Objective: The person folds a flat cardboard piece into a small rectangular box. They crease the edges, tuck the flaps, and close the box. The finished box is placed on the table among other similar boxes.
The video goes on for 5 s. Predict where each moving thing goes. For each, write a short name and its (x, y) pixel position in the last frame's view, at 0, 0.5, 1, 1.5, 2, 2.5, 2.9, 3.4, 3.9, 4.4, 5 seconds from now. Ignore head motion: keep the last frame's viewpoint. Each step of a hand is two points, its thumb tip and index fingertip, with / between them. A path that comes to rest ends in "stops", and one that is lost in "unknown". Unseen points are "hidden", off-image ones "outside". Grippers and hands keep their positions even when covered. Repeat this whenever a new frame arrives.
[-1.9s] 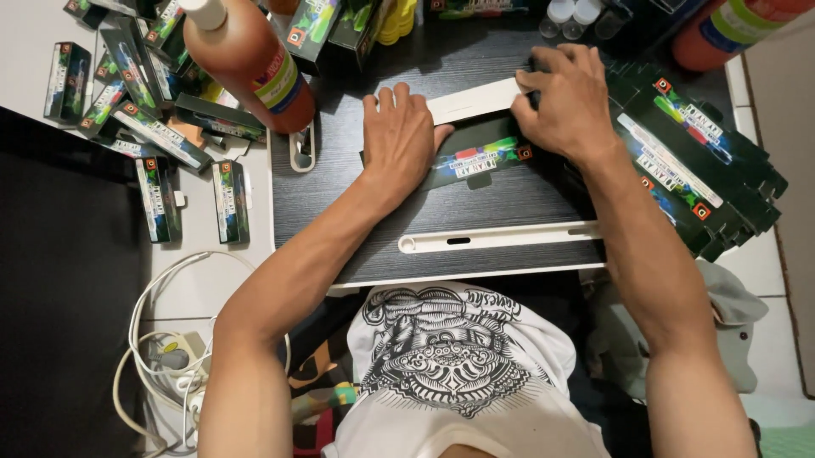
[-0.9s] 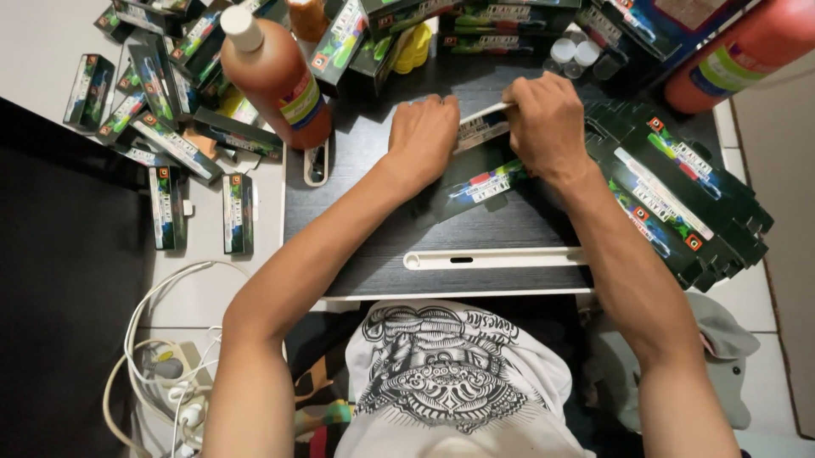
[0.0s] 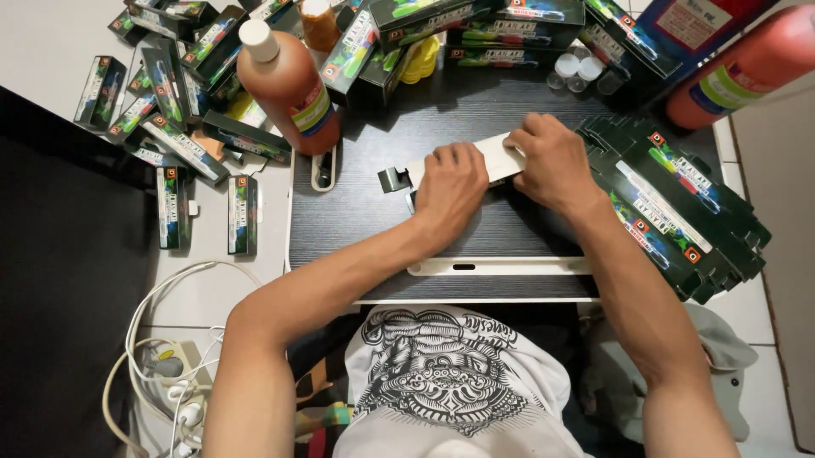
flat cardboard box blank, dark green print with white inside: (484, 163) (481, 161) (473, 148) (470, 140) (470, 140) (470, 141) (482, 144) (477, 141) (483, 140) (492, 141) (493, 137)
left hand: (464, 163)/(462, 146) (475, 168)/(463, 144) (480, 174)/(461, 145) (469, 176)/(467, 137) (480, 168)/(445, 132) (483, 166)/(421, 146) (481, 173)/(472, 141) (484, 165)/(435, 147) (490, 176)/(430, 116) (460, 160)/(462, 109) (465, 196)/(493, 155)
right hand: (519, 162)/(514, 150) (510, 182)/(488, 138) (498, 183)/(487, 141) (481, 176)/(466, 123) (498, 136)/(494, 119) (511, 132)/(512, 123) (485, 149)/(474, 116) (521, 132)/(523, 110) (538, 128)/(532, 108) (555, 134)/(545, 109) (556, 120)/(557, 116)

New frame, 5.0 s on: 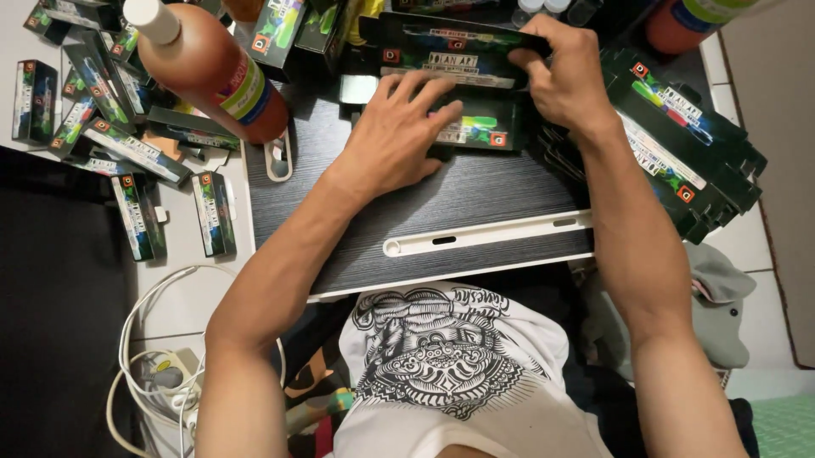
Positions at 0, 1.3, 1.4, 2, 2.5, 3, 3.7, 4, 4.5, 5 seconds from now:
flat cardboard box blank, dark green print with white inside: (452, 87) (430, 89) (429, 90) (428, 82) (428, 82) (429, 73) (428, 73) (425, 72) (433, 72) (424, 78)
left hand: (431, 157)/(453, 107) (458, 140)/(448, 123) (457, 138)/(448, 136) (452, 115)/(451, 109) (450, 108)/(446, 110) (428, 111)/(425, 107) (422, 100)/(408, 67) (421, 93)/(415, 57) (426, 88)/(419, 85) (433, 129)/(429, 112)
right hand: (521, 57)/(522, 52) (486, 137)/(479, 118) (484, 137)/(476, 117) (486, 110)/(476, 104) (484, 109)/(476, 103) (485, 107)/(475, 95) (469, 81)/(456, 65) (458, 71)/(449, 65) (459, 78)/(464, 74) (447, 128)/(444, 103)

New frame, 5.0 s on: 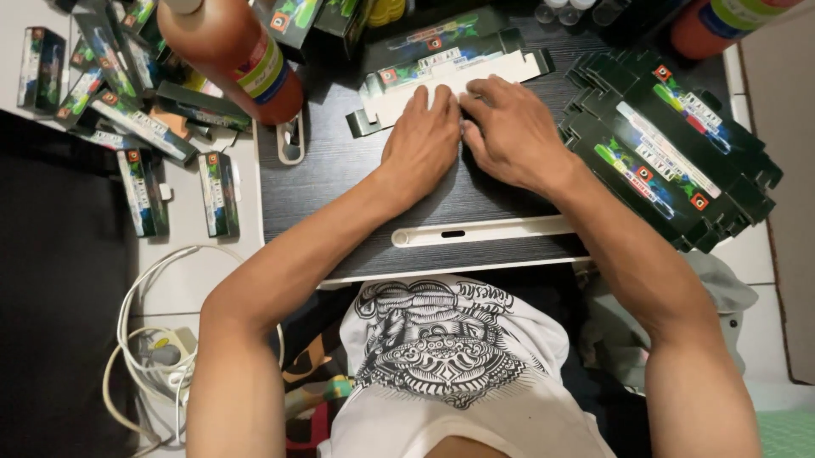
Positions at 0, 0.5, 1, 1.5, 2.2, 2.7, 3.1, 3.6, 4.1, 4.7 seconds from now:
flat cardboard box blank, dark green print with white inside: (446, 74) (448, 73) (446, 74) (452, 68) (463, 77) (513, 48) (507, 56) (481, 130) (475, 140) (479, 142)
left hand: (451, 125)/(447, 108) (461, 129)/(429, 139) (456, 122)/(420, 128) (442, 123)/(427, 128) (452, 129)/(434, 67) (459, 105)/(462, 40) (463, 79)/(444, 58) (437, 102)/(411, 47) (408, 87)/(413, 78) (439, 111)/(419, 104)
right hand: (467, 125)/(464, 99) (508, 109)/(512, 101) (494, 99)/(504, 88) (498, 106)/(503, 99) (522, 90)/(519, 84) (653, 16)/outside (529, 48)/(557, 12) (488, 131)/(512, 71) (493, 99)/(512, 51) (462, 120)/(458, 94)

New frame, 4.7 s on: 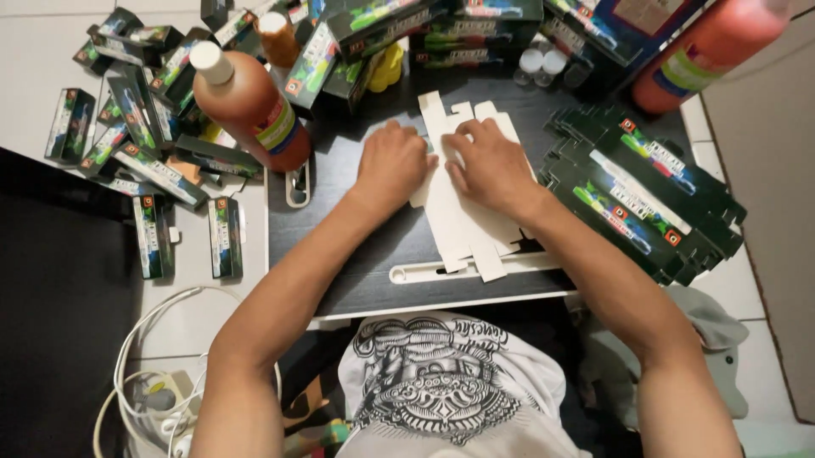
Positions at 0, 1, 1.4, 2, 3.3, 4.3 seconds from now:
flat cardboard box blank, dark green print with white inside: (471, 184) (482, 185) (475, 188) (473, 191) (487, 194) (481, 198)
left hand: (434, 157)/(415, 151) (429, 155)/(423, 157) (420, 159)/(417, 158) (419, 127)/(410, 111) (450, 138)/(445, 127) (445, 146)/(439, 131)
right hand: (455, 165)/(450, 142) (443, 163)/(434, 151) (451, 162)/(434, 145) (443, 163)/(445, 123) (484, 106)/(492, 107) (476, 116)/(484, 117)

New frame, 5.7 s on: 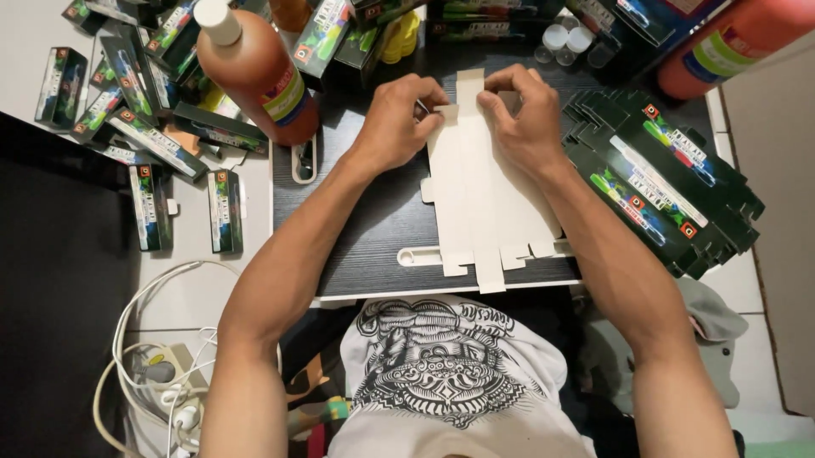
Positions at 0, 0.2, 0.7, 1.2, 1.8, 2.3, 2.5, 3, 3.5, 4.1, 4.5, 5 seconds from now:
flat cardboard box blank, dark green print with white inside: (488, 182) (480, 180) (483, 185) (484, 188) (482, 188) (479, 184) (480, 184) (484, 186) (489, 177) (494, 164) (490, 175) (491, 175)
left hand: (436, 119)/(444, 108) (420, 117)/(429, 93) (434, 123)/(440, 86) (423, 124)/(447, 122) (451, 142)/(439, 127) (459, 166)/(435, 118) (450, 148)/(443, 115) (446, 115)/(444, 107) (445, 92)/(449, 61) (465, 115)/(451, 105) (467, 127)/(458, 111) (463, 126)/(457, 127)
right hand: (483, 98)/(485, 90) (476, 107)/(487, 70) (465, 136)/(472, 91) (474, 122)/(466, 107) (468, 135)/(456, 122) (475, 127)/(462, 116) (481, 124)/(463, 113) (465, 131)/(458, 113) (479, 111)/(526, 49) (510, 87)/(535, 30) (501, 94)/(515, 41) (497, 96)/(512, 44)

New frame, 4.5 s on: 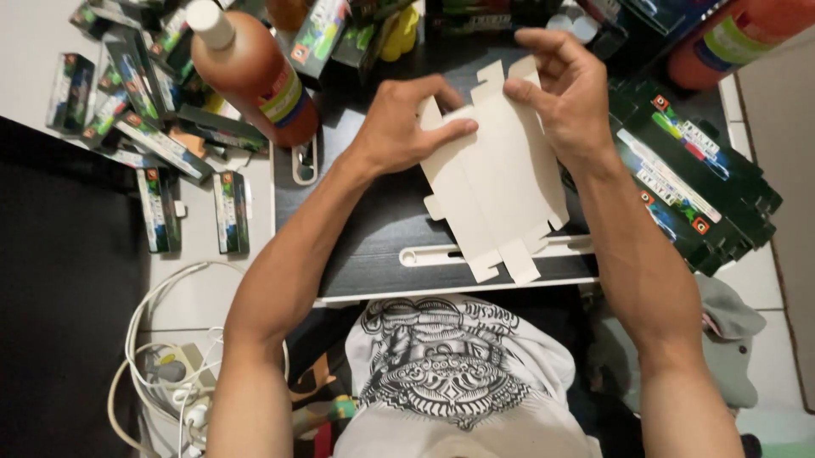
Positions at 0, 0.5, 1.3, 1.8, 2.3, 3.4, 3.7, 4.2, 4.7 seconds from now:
flat cardboard box blank, dark green print with white inside: (493, 176) (494, 175) (488, 179) (467, 154) (479, 143) (489, 169) (488, 178) stops
left hand: (468, 127)/(460, 110) (464, 126)/(458, 126) (459, 115)/(453, 111) (446, 102)/(444, 58) (455, 93)/(446, 31) (448, 101)/(455, 48) (456, 110)/(465, 67) (457, 105)/(469, 69) (457, 104)/(457, 95)
right hand: (504, 93)/(518, 37) (499, 94)/(514, 40) (495, 98)/(504, 52) (499, 102)/(509, 53) (518, 122)/(538, 60) (497, 118)/(502, 82) (477, 98)/(482, 76) (470, 102)/(470, 105) (471, 105)/(471, 103)

